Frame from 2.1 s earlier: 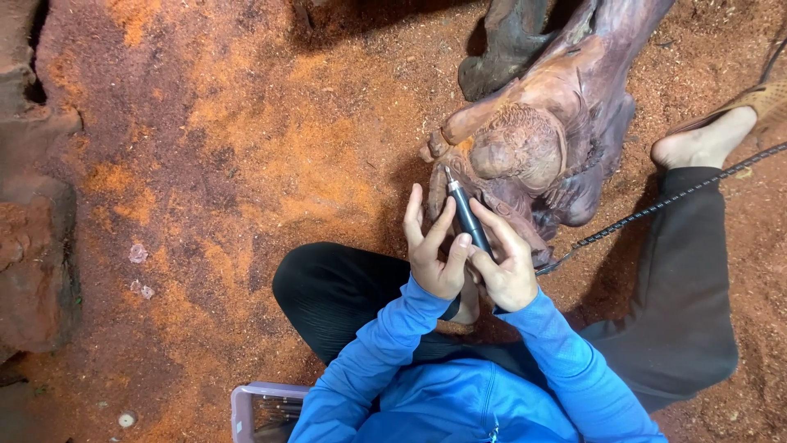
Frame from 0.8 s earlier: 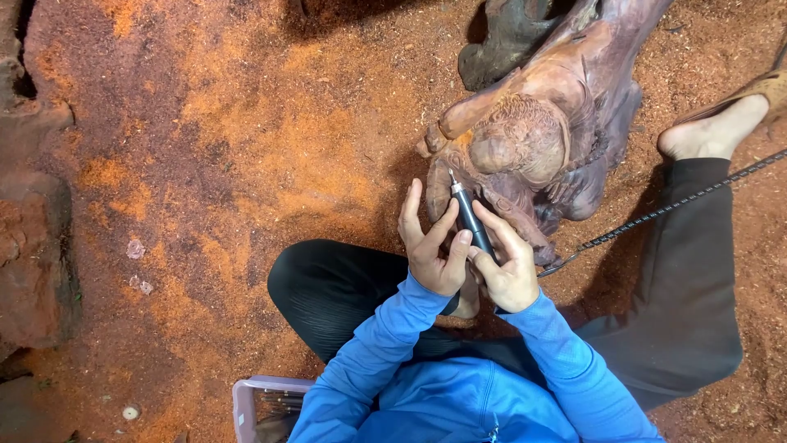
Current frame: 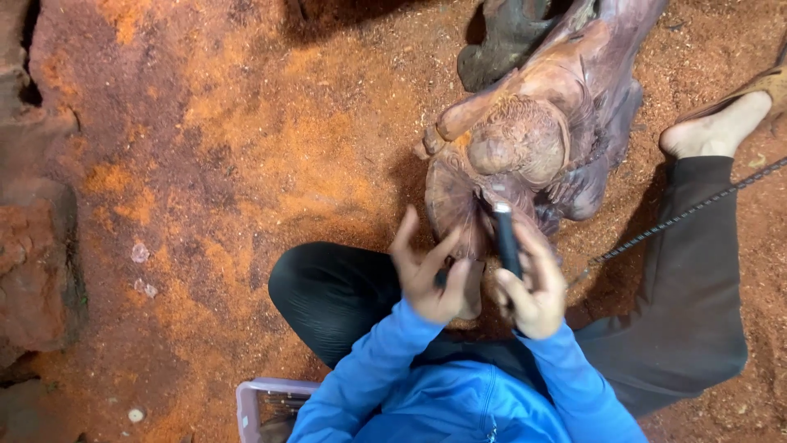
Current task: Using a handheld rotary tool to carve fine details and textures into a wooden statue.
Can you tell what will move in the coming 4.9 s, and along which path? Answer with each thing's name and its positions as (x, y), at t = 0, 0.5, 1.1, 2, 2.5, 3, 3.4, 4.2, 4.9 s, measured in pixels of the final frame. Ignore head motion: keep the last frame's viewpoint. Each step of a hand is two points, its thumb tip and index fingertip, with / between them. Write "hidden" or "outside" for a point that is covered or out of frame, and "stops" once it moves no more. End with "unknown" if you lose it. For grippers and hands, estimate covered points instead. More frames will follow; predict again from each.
black corded rotary carving tool: (507, 241) (485, 244) (472, 221) (478, 224) (479, 226) (481, 228) stops
left hand: (468, 258)/(461, 235) (479, 251)/(492, 252) (470, 221)/(481, 212) (473, 222)/(491, 224) (471, 225)/(488, 228) (474, 225)/(491, 232) (477, 227)/(491, 232) (481, 228)/(493, 230) (478, 233)/(490, 237)
right hand: (500, 266)/(515, 216) (482, 275)/(491, 233) (475, 254)/(472, 208) (480, 256)/(477, 214) (480, 258)/(479, 216) (482, 260)/(482, 217) stops

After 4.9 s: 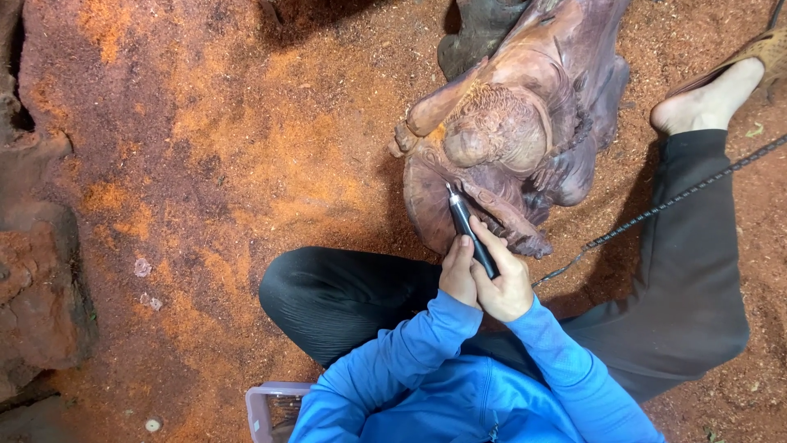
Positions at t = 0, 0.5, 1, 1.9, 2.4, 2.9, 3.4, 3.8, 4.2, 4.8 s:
black corded rotary carving tool: (471, 233) (474, 234) (486, 247) (490, 243) (496, 253) (496, 252) (499, 255) (502, 257) (506, 257) (512, 254)
left hand: (467, 232)/(482, 235) (471, 232)/(484, 231) (488, 247)/(486, 240) (495, 243)/(488, 235) (497, 248)/(502, 238) (499, 247)/(501, 237) (496, 252)/(504, 246) (500, 255)/(505, 252) (505, 249)/(509, 256) (512, 246)/(517, 258)
right hand: (473, 264)/(469, 221) (475, 265)/(472, 221) (485, 276)/(486, 234) (490, 272)/(496, 229) (491, 282)/(502, 238) (491, 281)/(501, 237) (495, 285)/(505, 240) (498, 287)/(509, 243) (501, 285)/(513, 241) (508, 283)/(521, 237)

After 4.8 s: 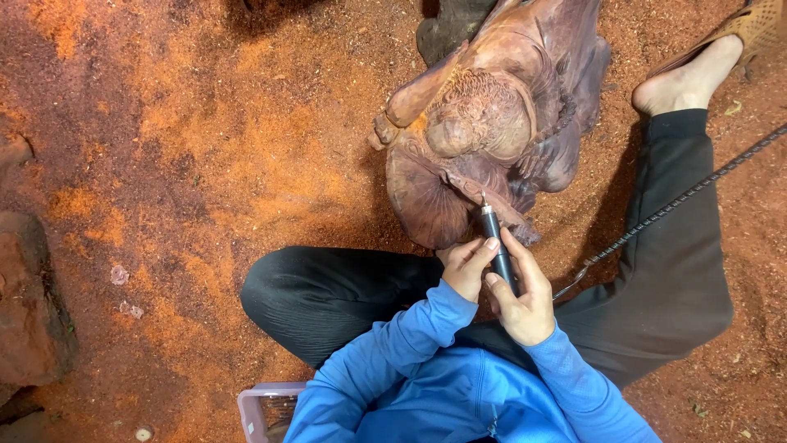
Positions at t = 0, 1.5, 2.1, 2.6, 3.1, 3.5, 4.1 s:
black corded rotary carving tool: (497, 246) (478, 238) (478, 238) (506, 246) (472, 252) (442, 219) (436, 207)
left hand: (497, 239)/(502, 250) (476, 232)/(484, 231) (479, 231)/(487, 231) (506, 241)/(510, 235) (468, 259)/(455, 243) (446, 261)/(431, 213) (447, 256)/(426, 199)
right hand: (494, 276)/(505, 229) (473, 265)/(481, 225) (476, 265)/(485, 225) (496, 280)/(511, 236) (476, 272)/(485, 228) (447, 238)/(447, 198) (441, 231)/(438, 190)

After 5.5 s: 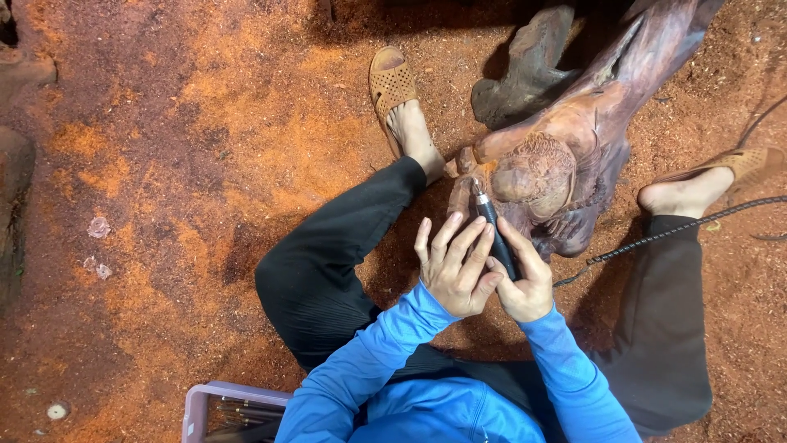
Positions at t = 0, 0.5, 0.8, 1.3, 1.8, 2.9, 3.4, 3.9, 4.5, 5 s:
black corded rotary carving tool: (497, 235) (495, 231) (502, 231) (488, 236) (506, 248) (513, 245) (510, 242) (509, 243) (514, 247) (523, 243)
left hand: (503, 277)/(494, 225) (503, 275)/(493, 222) (508, 277)/(499, 223) (491, 287)/(486, 231) (503, 306)/(506, 251) (500, 229)/(521, 216) (495, 225)/(525, 223) (496, 223)/(525, 221) (499, 228)/(529, 228) (510, 223)/(532, 216)
right hand: (488, 258)/(499, 222) (488, 256)/(497, 218) (493, 256)/(504, 217) (481, 261)/(493, 221) (495, 275)/(515, 235) (509, 273)/(508, 232) (504, 268)/(504, 229) (504, 269)/(506, 232) (509, 271)/(510, 234) (519, 267)/(514, 226)

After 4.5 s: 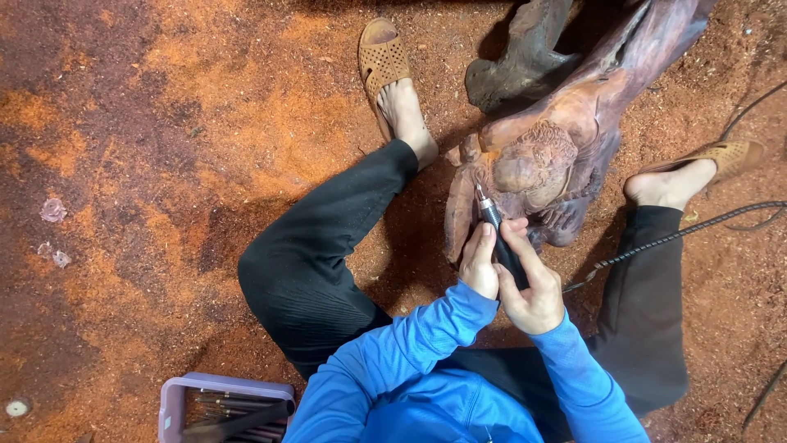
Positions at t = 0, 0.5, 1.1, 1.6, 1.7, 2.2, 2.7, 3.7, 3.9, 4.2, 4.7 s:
black corded rotary carving tool: (504, 241) (515, 238) (524, 240) (514, 238) (515, 238) (514, 232) (510, 224) stops
left hand: (489, 221)/(518, 221) (501, 217)/(522, 209) (508, 218)/(526, 208) (499, 216)/(518, 211) (498, 217)/(518, 212) (494, 210)/(518, 207) stops
right hand: (499, 266)/(502, 229) (511, 264)/(508, 223) (514, 269)/(514, 220) (507, 266)/(507, 219) (507, 267)/(507, 221) (511, 259)/(502, 217) (508, 248)/(504, 212) (508, 249)/(503, 215) (509, 247)/(505, 213) stops

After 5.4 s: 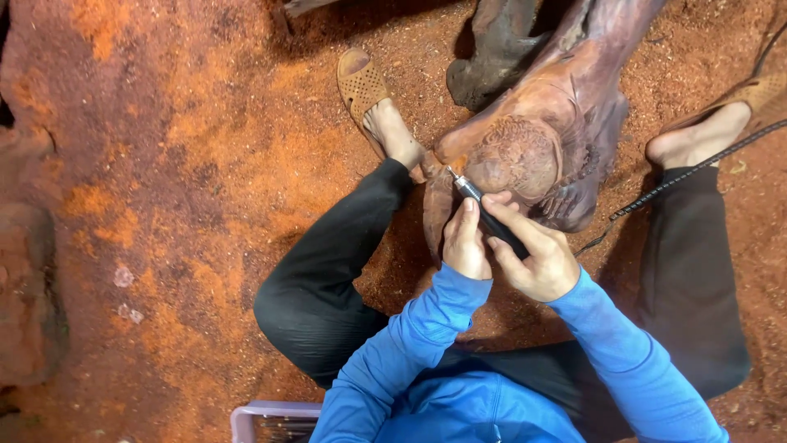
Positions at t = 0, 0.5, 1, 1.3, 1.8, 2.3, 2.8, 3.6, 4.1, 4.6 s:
black corded rotary carving tool: (491, 215) (496, 224) (539, 260) (538, 266) (498, 239) (499, 238) (496, 241) stops
left hand: (469, 199)/(496, 196) (472, 202)/(502, 203) (522, 241)/(545, 231) (523, 254)/(544, 243) (489, 223)/(509, 224) (490, 214)/(508, 216) (491, 215)/(504, 211) (479, 226)/(505, 220) (487, 225)/(508, 217) (486, 224)/(506, 215)
right hand: (492, 242)/(483, 209) (497, 247)/(490, 210) (531, 299)/(545, 243) (541, 307)/(547, 248) (503, 273)/(502, 226) (503, 267)/(500, 221) (498, 271)/(496, 230) stops

